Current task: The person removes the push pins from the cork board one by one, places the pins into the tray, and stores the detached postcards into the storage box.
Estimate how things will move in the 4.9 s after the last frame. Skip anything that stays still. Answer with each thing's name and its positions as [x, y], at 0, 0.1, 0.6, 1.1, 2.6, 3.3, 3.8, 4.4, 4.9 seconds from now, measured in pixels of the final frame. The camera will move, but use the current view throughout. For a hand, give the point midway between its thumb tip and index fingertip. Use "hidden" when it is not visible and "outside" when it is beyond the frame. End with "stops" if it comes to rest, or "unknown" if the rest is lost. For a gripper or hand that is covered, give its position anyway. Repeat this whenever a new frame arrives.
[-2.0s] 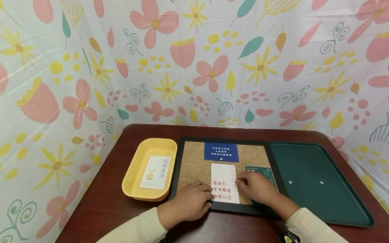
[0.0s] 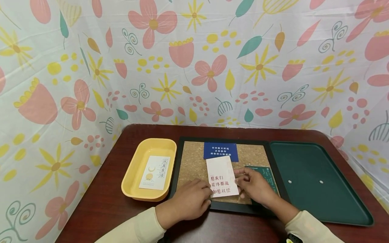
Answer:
white postcard with red Chinese writing: [222, 177] [222, 176] [222, 173] [223, 173] [223, 172] [221, 172] [218, 171] [215, 170] [211, 169]
left hand: [217, 199] [216, 198] [214, 193] [204, 178] [156, 160] [144, 163] [140, 162] [136, 163] [135, 164]
right hand: [241, 176] [241, 175] [242, 175] [242, 175] [243, 175] [240, 174] [237, 175] [235, 174] [231, 172]

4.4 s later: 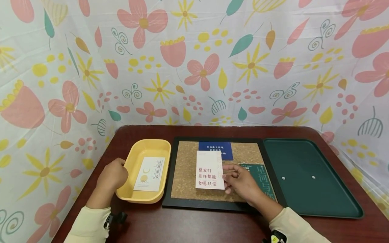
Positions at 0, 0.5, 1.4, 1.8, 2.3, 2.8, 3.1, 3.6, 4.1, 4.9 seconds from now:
white postcard with red Chinese writing: [210, 169] [205, 169] [199, 170] [196, 171] [195, 172] [191, 172] [189, 172] [185, 172] [181, 172] [177, 172]
right hand: [229, 172] [225, 171] [219, 172] [217, 173] [215, 173] [212, 172] [210, 173] [208, 173] [205, 173] [201, 173]

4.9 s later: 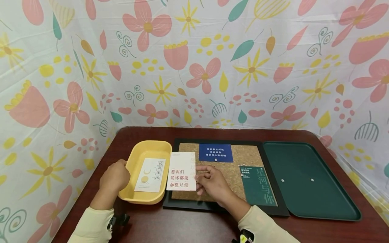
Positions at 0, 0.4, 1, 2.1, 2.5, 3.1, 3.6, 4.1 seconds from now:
white postcard with red Chinese writing: [182, 171] [179, 171] [176, 173] [169, 175] [148, 180] stops
left hand: [131, 167] [131, 167] [131, 167] [131, 167] [131, 167] [131, 167] [133, 165] [150, 159]
right hand: [201, 174] [200, 174] [196, 175] [189, 178] [187, 179] [190, 178] [197, 175] [204, 173]

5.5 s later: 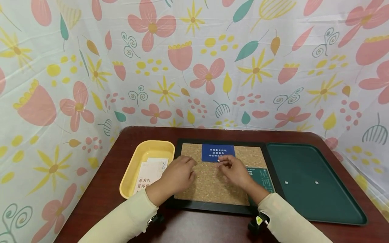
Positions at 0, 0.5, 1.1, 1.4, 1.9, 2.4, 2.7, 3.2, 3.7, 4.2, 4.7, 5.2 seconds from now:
small white push pin: [218, 161] [218, 161] [218, 161] [218, 160] [218, 160] [218, 160] [218, 160] [218, 160] [219, 160] [222, 156] [226, 156] [229, 157]
left hand: [201, 168] [207, 169] [212, 171] [214, 171] stops
right hand: [225, 162] [226, 161] [225, 161] [224, 160] [224, 160] [224, 161] [224, 162] [224, 161] [225, 160] [228, 158] [232, 158] [236, 158]

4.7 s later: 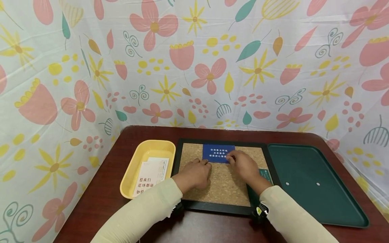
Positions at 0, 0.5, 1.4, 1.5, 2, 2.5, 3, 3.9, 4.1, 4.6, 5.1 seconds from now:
small white push pin: [227, 157] [230, 157] [237, 159] [238, 159] hidden hidden hidden hidden hidden hidden hidden
right hand: [233, 158] [237, 159] [243, 158] [244, 158] [249, 160] [254, 161] [257, 162] [264, 163] [265, 164] [268, 164] [272, 165]

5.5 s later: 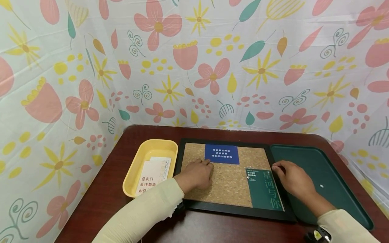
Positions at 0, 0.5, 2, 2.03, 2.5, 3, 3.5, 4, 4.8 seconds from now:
right hand: [279, 168] [284, 170] [293, 171] [293, 171] [293, 171] [293, 170] [290, 169] [282, 167] [268, 163]

